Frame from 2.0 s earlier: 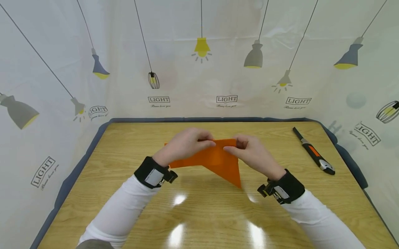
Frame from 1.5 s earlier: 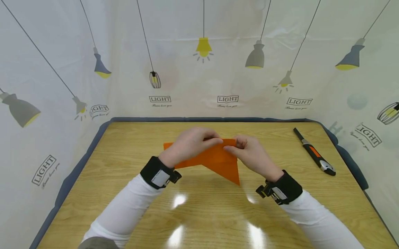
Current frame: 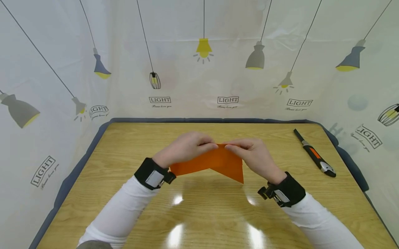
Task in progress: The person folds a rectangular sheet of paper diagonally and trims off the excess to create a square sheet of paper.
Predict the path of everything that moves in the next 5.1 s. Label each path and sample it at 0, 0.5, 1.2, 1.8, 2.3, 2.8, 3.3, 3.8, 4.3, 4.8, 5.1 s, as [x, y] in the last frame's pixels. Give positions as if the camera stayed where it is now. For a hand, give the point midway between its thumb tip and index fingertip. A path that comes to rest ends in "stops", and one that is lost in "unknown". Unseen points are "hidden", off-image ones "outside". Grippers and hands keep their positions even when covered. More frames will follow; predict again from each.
folded orange paper: [213, 158] [212, 160] [217, 156] [223, 155] [223, 155] [224, 153] [226, 153] [228, 153] [227, 153] [222, 152] [215, 155]
left hand: [216, 148] [216, 150] [210, 152] [206, 150] [198, 151] [199, 148] [196, 148] [194, 144] [191, 145] [203, 141] [220, 144]
right hand: [225, 144] [226, 145] [231, 143] [237, 141] [238, 140] [240, 140] [242, 140] [245, 139] [244, 141] [235, 142] [222, 143]

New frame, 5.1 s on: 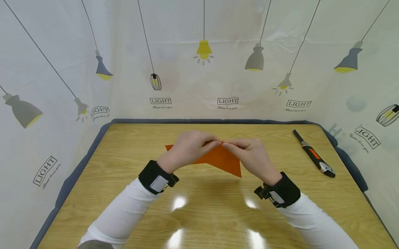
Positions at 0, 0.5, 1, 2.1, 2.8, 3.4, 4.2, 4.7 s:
folded orange paper: [214, 155] [210, 155] [209, 155] [213, 161] [216, 157] [221, 156] [229, 154] [227, 157]
left hand: [220, 144] [216, 143] [222, 144] [220, 152] [214, 152] [202, 153] [195, 147] [191, 141]
right hand: [222, 143] [226, 146] [222, 152] [223, 145] [226, 147] [232, 145] [244, 140] [241, 143]

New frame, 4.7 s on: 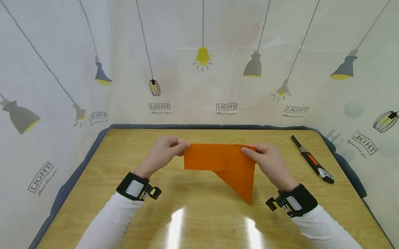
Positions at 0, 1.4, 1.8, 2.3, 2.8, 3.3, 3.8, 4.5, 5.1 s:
folded orange paper: [226, 163] [222, 178] [222, 177] [218, 177] [214, 174] [216, 173] stops
left hand: [190, 147] [227, 186] [227, 186] [226, 185] [221, 180] stops
right hand: [239, 148] [231, 164] [231, 162] [227, 169] [230, 174] [229, 179] [229, 179] [237, 175] [293, 153]

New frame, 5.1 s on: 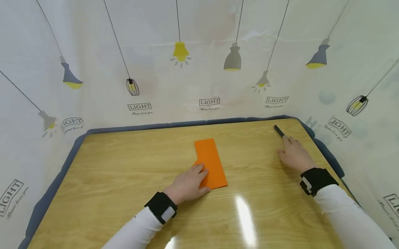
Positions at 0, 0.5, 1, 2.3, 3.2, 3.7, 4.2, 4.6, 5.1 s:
folded orange paper: [207, 169] [207, 169] [207, 169] [207, 169] [202, 168] [201, 168] [197, 168] stops
black and orange utility knife: [295, 147] [287, 148] [262, 156] [248, 160] [242, 169] [245, 170] [244, 182] [240, 184] [238, 184]
right hand: [276, 143] [275, 146] [254, 156] [247, 160] [240, 169] [241, 171] [241, 179] [237, 181] [238, 182]

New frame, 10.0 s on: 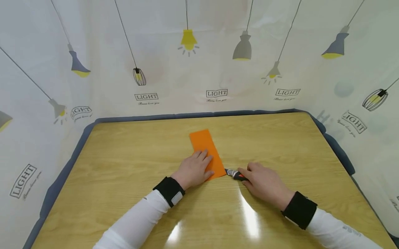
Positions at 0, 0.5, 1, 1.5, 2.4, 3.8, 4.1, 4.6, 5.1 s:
black and orange utility knife: [239, 176] [237, 175] [237, 174] [240, 172] [241, 171] [235, 167] [235, 167] [238, 167] [233, 166]
right hand: [239, 173] [237, 173] [237, 173] [239, 172] [240, 171] [234, 167] [235, 166] [238, 166] [233, 166]

